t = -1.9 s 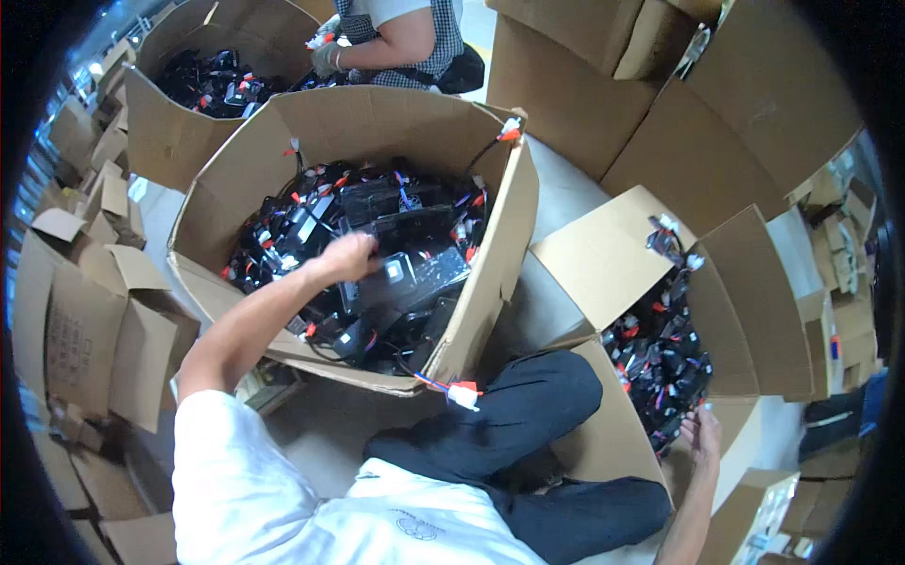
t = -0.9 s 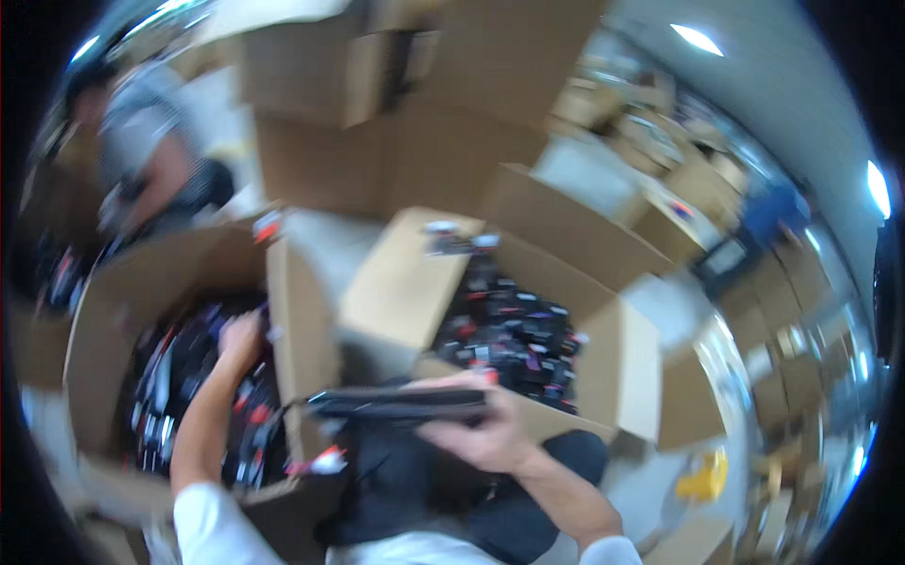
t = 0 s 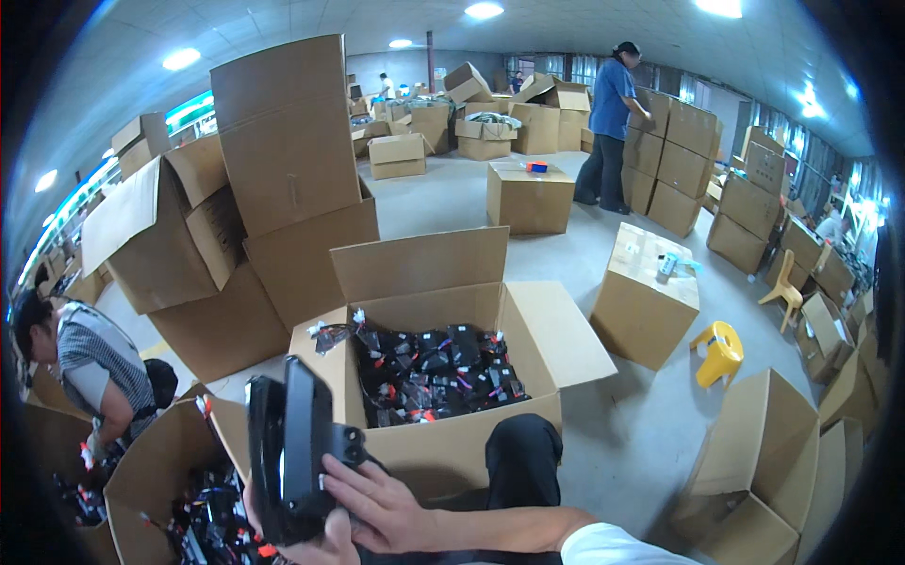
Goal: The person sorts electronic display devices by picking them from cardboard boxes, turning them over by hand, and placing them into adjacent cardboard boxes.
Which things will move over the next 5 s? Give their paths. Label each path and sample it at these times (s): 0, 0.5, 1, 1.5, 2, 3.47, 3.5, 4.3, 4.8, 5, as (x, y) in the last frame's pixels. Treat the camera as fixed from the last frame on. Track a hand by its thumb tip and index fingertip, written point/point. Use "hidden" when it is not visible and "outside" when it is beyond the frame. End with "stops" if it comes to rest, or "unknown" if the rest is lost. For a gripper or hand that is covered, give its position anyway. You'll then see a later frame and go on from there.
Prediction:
black display device with cable: (304, 438) (430, 470) (434, 340) (494, 333) (487, 346) stops
black display device with cable: (266, 459) (397, 433) (389, 313) hidden hidden hidden hidden hidden hidden hidden
black display device with cable: hidden hidden hidden hidden hidden (404, 344) (415, 341) (420, 383) (473, 366) (472, 357)
black display device with cable: hidden hidden hidden hidden hidden (248, 477) (249, 462) (369, 386) (466, 373) (496, 368)
left hand: (305, 502)/(259, 477) (400, 488)/(378, 447) (429, 418)/(430, 399) (421, 300)/(427, 293) (230, 435)/(223, 436) (243, 469)/(241, 467) (238, 461)/(235, 458) (367, 407)/(358, 405) (423, 376)/(429, 362) (464, 368)/(453, 364)
right hand: (339, 517)/(328, 472) (438, 446)/(445, 386) (460, 326)/(461, 311) (487, 313)/(489, 320) (486, 337)/(487, 340) (419, 317)/(410, 315) (428, 314)/(419, 311) (440, 374)/(446, 352) (497, 382)/(496, 368) (493, 384)/(491, 374)

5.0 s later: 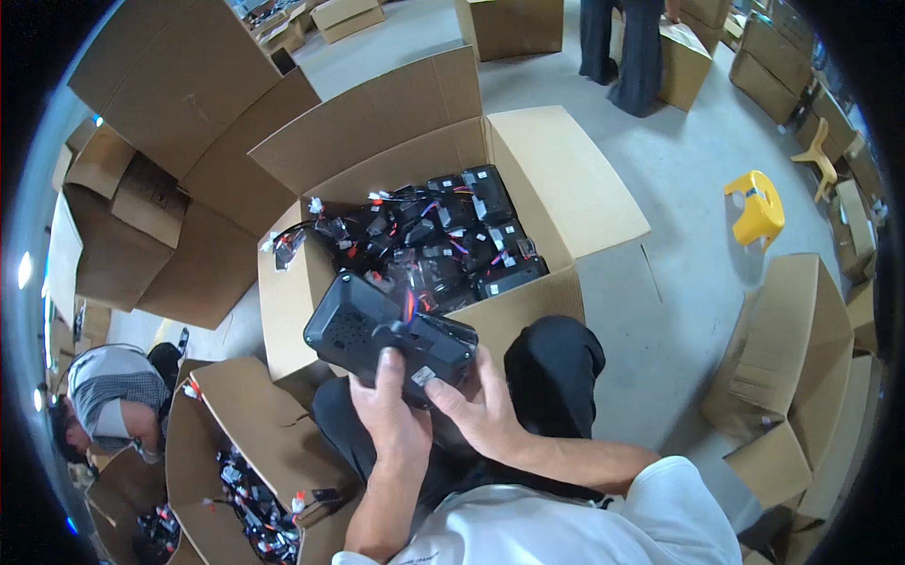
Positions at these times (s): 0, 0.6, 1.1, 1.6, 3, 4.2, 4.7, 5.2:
black display device with cable: (385, 340) (454, 186) (519, 206) (423, 241) hidden hidden hidden hidden
black display device with cable: hidden hidden hidden hidden (203, 377) (166, 225) (464, 169) (521, 169)
black display device with cable: hidden hidden hidden hidden (265, 457) (324, 374) (390, 346) (441, 394)
left hand: (384, 352)/(378, 328) (457, 195)/(456, 193) (539, 223)/(522, 236) (390, 245)/(390, 246) (272, 496)/(233, 453) (326, 345)/(281, 292) (348, 359)/(369, 305) (415, 378)/(409, 349)
right hand: (439, 380)/(445, 338) (523, 112)/(519, 119) (537, 204)/(541, 179) (539, 205)/(539, 193) (204, 392)/(206, 384) (148, 203)/(158, 201) (468, 152)/(425, 145) (524, 179)/(506, 163)

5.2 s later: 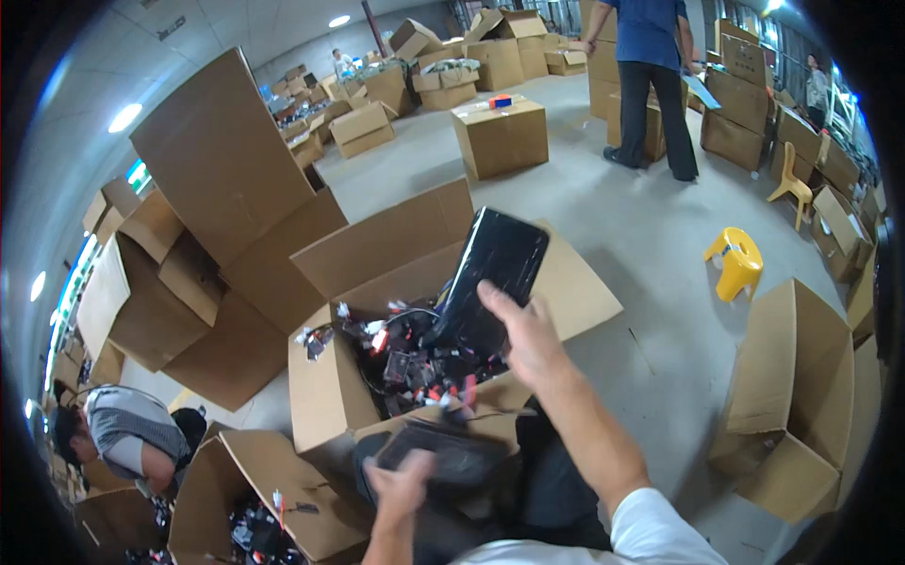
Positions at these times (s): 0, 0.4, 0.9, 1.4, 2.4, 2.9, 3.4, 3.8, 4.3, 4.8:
black display device with cable: (488, 282) (420, 392) (403, 434) (448, 441) (447, 318) (473, 324) hidden hidden hidden hidden
black display device with cable: (441, 459) (375, 411) (377, 426) (425, 436) hidden hidden hidden hidden hidden hidden
black display device with cable: hidden hidden hidden hidden hidden hidden hidden hidden (238, 541) (288, 526)
left hand: (420, 446)/(414, 424) (378, 416)/(389, 404) (421, 451)/(412, 429) (396, 443)/(422, 435) (448, 314)/(444, 316) (486, 336)/(474, 345) (449, 350)/(445, 347) (244, 523)/(230, 518) (278, 538)/(244, 527) (239, 507)/(232, 503)
right hand: (490, 289)/(478, 279) (453, 401)/(450, 353) (449, 473)/(450, 424) (450, 431)/(464, 399) (514, 271)/(511, 268) (490, 343)/(475, 324) (459, 367)/(443, 350) (489, 357)/(477, 336) (376, 434)/(354, 415) (303, 522)/(276, 513)

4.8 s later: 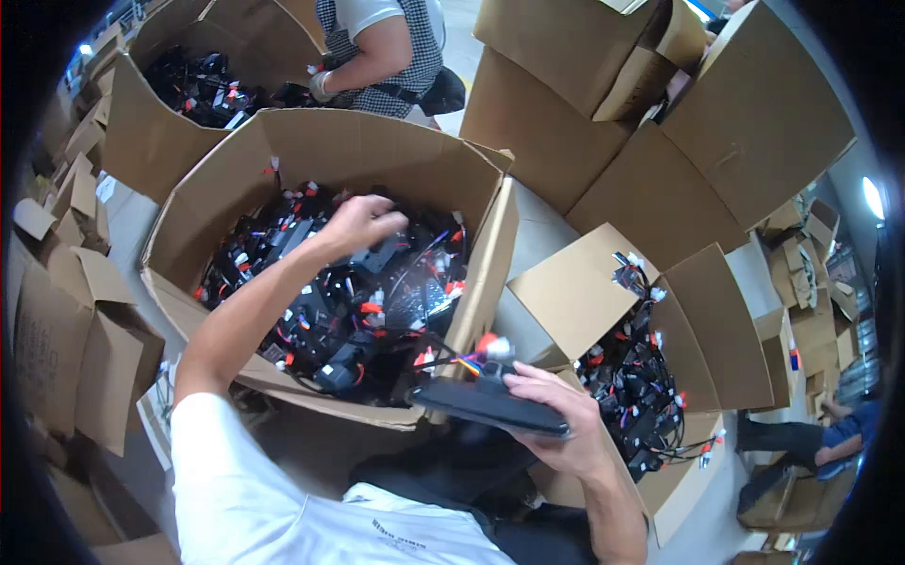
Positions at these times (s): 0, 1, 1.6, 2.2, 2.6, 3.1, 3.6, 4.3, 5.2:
black display device with cable: (491, 405) (617, 476) (643, 523) (728, 365) (624, 387) (622, 390) (634, 411) stops
black display device with cable: (379, 251) hidden (702, 536) (749, 372) hidden hidden hidden hidden hidden
black display device with cable: hidden hidden hidden hidden hidden hidden hidden (529, 332) (669, 475)
left hand: (403, 227)/(395, 205) (675, 494)/(681, 452) (680, 521)/(677, 518) (749, 400)/(739, 384) (644, 393)/(636, 391) (619, 412)/(616, 405) (375, 336)/(391, 316) (497, 385)/(526, 374) (597, 453)/(625, 440)
right hand: (512, 428)/(515, 393) (644, 560)/(698, 521) outside/(718, 558) (723, 464)/(720, 453) (672, 421)/(681, 414) (622, 409)/(640, 382) (648, 457)/(659, 440) (558, 343)/(537, 320) (715, 466)/(708, 399)

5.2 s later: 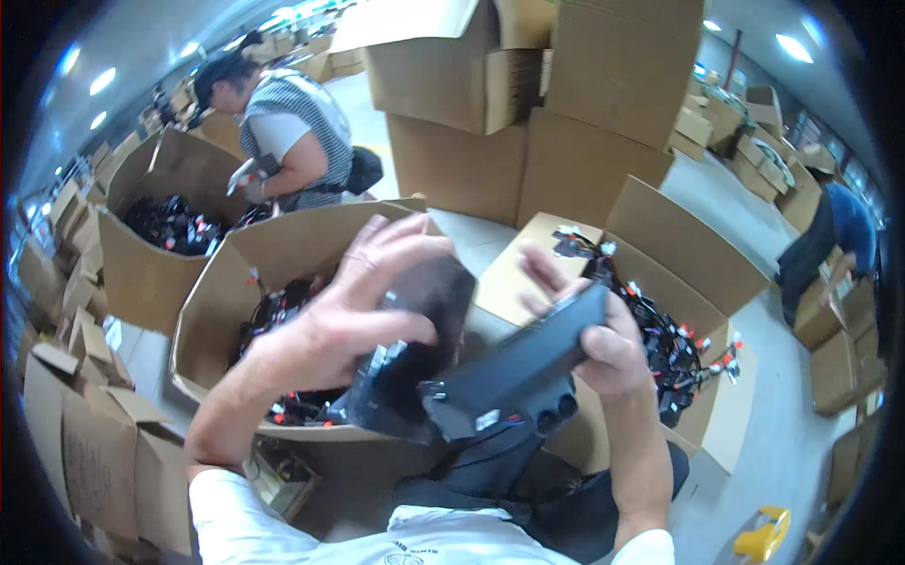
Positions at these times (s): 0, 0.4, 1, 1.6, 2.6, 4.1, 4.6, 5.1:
black display device with cable: (516, 367) (603, 403) (602, 383) (616, 333) (606, 336) hidden hidden hidden
black display device with cable: (410, 346) (614, 357) (605, 342) hidden hidden hidden hidden hidden
black display device with cable: hidden hidden hidden hidden hidden (544, 335) (584, 362) (677, 431)
black display device with cable: hidden hidden hidden hidden hidden hidden (510, 290) (672, 389)
left hand: (400, 357)/(415, 334) (543, 383)/(554, 356) (596, 408)/(590, 385) (619, 333)/(614, 336) (368, 294)/(358, 305) (304, 321)/(304, 299) (510, 368)/(480, 329) (644, 436)/(631, 385)
right hand: (587, 336)/(545, 268) (635, 394)/(634, 354) (686, 363)/(668, 333) (674, 358)/(677, 351) (653, 373)/(655, 353) (570, 341)/(577, 323) (550, 419)/(606, 375) (712, 445)/(750, 409)

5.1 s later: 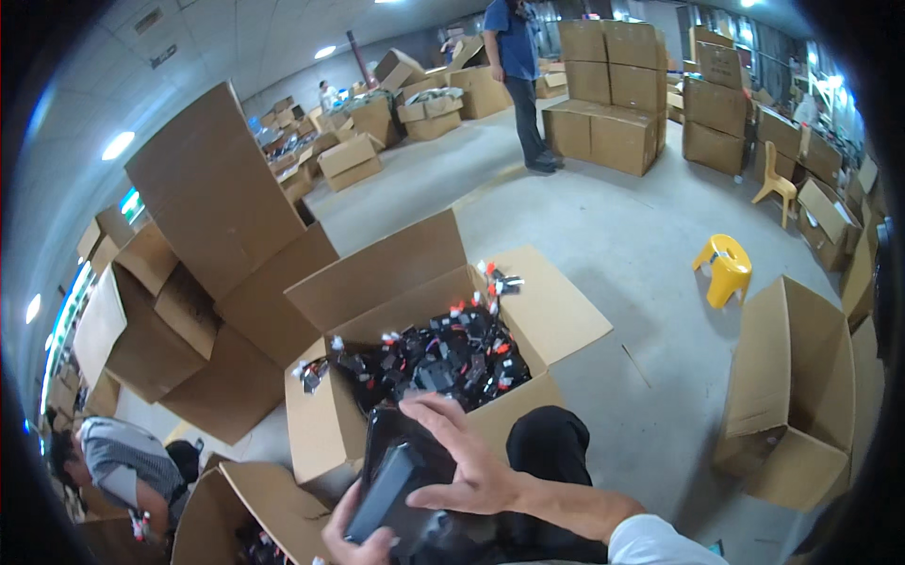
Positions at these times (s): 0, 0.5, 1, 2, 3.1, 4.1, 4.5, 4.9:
black display device with cable: (389, 494) (367, 349) (367, 393) hidden hidden hidden hidden hidden
black display device with cable: (379, 452) (337, 339) hidden hidden hidden hidden hidden hidden
black display device with cable: hidden hidden hidden outside (252, 487) (356, 466) (320, 486) (372, 469)
black display device with cable: hidden hidden hidden hidden hidden (203, 503) (312, 469) (337, 453)
left hand: (378, 519)/(353, 483) (366, 376)/(361, 359) (372, 396)/(372, 400) outside (276, 505)/(222, 456) (220, 520)/(229, 513) (370, 506)/(360, 492) (335, 509)/(349, 479)
right hand: (410, 485)/(417, 410) (344, 282)/(355, 295) (408, 385)/(410, 388) (426, 404)/(411, 393) (258, 500)/(259, 482) (371, 451)/(357, 437) (339, 473)/(333, 460) (403, 464)/(387, 462)

